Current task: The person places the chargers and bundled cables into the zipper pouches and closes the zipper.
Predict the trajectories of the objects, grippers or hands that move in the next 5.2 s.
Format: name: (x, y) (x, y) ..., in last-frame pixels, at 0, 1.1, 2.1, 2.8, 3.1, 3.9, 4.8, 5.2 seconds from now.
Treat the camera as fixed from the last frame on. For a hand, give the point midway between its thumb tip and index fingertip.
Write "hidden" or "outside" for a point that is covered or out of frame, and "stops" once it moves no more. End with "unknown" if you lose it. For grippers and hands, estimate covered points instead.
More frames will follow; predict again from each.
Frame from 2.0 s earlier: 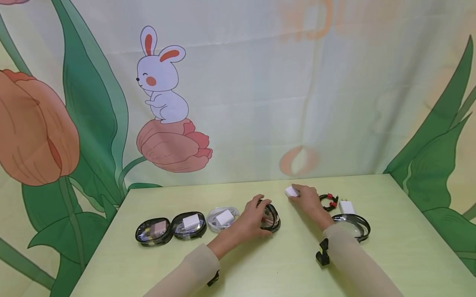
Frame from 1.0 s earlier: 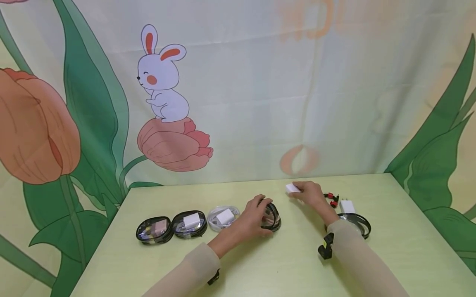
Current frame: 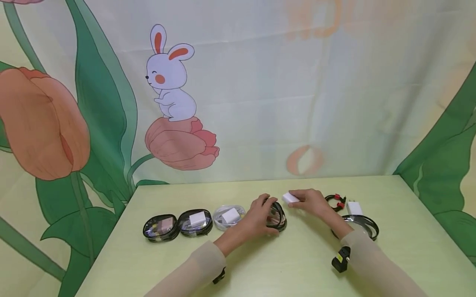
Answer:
white wall charger: (291, 199) hidden (278, 214) (278, 216) (280, 216) (277, 210) (275, 215) (274, 217)
right hand: (278, 192) (267, 206) (277, 199) (279, 200) (283, 198) (280, 198) (275, 203) (277, 202)

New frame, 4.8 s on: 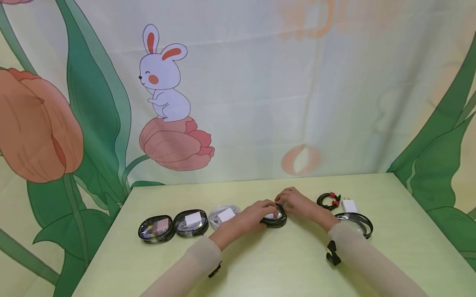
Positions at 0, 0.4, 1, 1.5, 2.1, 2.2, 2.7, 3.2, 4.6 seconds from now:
right hand: (271, 202) (273, 201) (277, 204) (279, 206) (278, 212) (278, 214) (278, 215) (278, 213) (273, 214)

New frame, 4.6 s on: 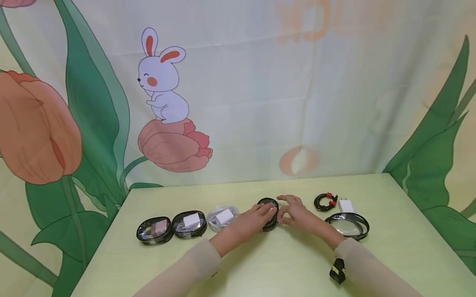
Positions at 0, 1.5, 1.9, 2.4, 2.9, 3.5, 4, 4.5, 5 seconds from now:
left hand: (261, 210) (256, 209) (256, 208) (256, 207) (260, 207) (257, 206) (257, 205) (259, 207) (274, 213)
right hand: (271, 214) (271, 205) (273, 208) (273, 214) (272, 207) (270, 213) (265, 216) (269, 214) (295, 193)

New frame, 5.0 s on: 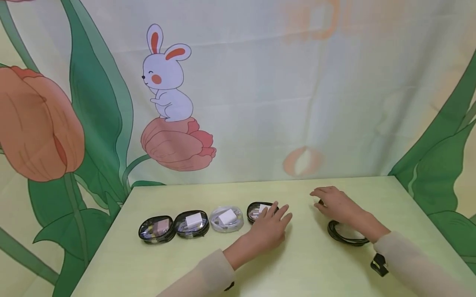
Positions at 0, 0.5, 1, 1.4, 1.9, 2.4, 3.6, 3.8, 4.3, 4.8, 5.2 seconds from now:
clear zipper pouch with black trim: (349, 232) (349, 232) (352, 230) (334, 235) (330, 235) (329, 235) (324, 227) stops
coiled black cable with red plugs: (329, 204) (329, 204) (329, 204) (329, 204) (329, 204) (329, 204) (328, 203) (328, 203) (327, 202) (325, 197) (329, 194)
left hand: (277, 215) (303, 226) (320, 231) (318, 238) (316, 231) (320, 226) (315, 218) stops
right hand: (299, 194) (318, 191) (329, 193) (325, 193) (326, 195) (320, 197) (313, 197) (313, 197) (311, 196) (312, 192) (315, 191)

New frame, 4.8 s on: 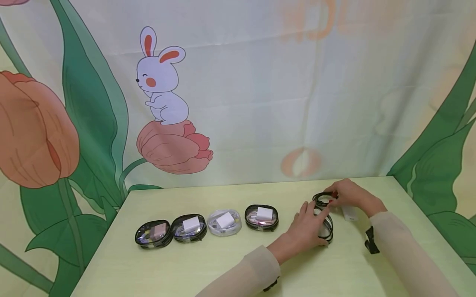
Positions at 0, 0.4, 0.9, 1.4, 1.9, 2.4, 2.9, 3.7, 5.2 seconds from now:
coiled black cable with red plugs: (324, 199) (328, 195) (326, 206) (325, 217) (323, 220) (321, 223) stops
right hand: (310, 194) (314, 192) (313, 204) (312, 214) (311, 216) (310, 209) (312, 215) (311, 218) (331, 204)

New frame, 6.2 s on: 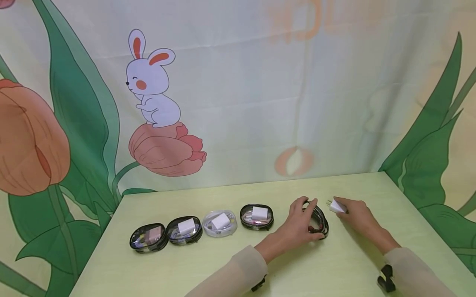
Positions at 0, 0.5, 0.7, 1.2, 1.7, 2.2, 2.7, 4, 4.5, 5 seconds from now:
white wall charger: (338, 206) (340, 205) (340, 205) (340, 205) (339, 204) (337, 204) (325, 208) (314, 219) (318, 221) (322, 223)
right hand: (320, 199) (321, 198) (321, 199) (320, 199) (320, 198) (318, 197) (308, 201) (308, 203) (312, 199) (313, 203)

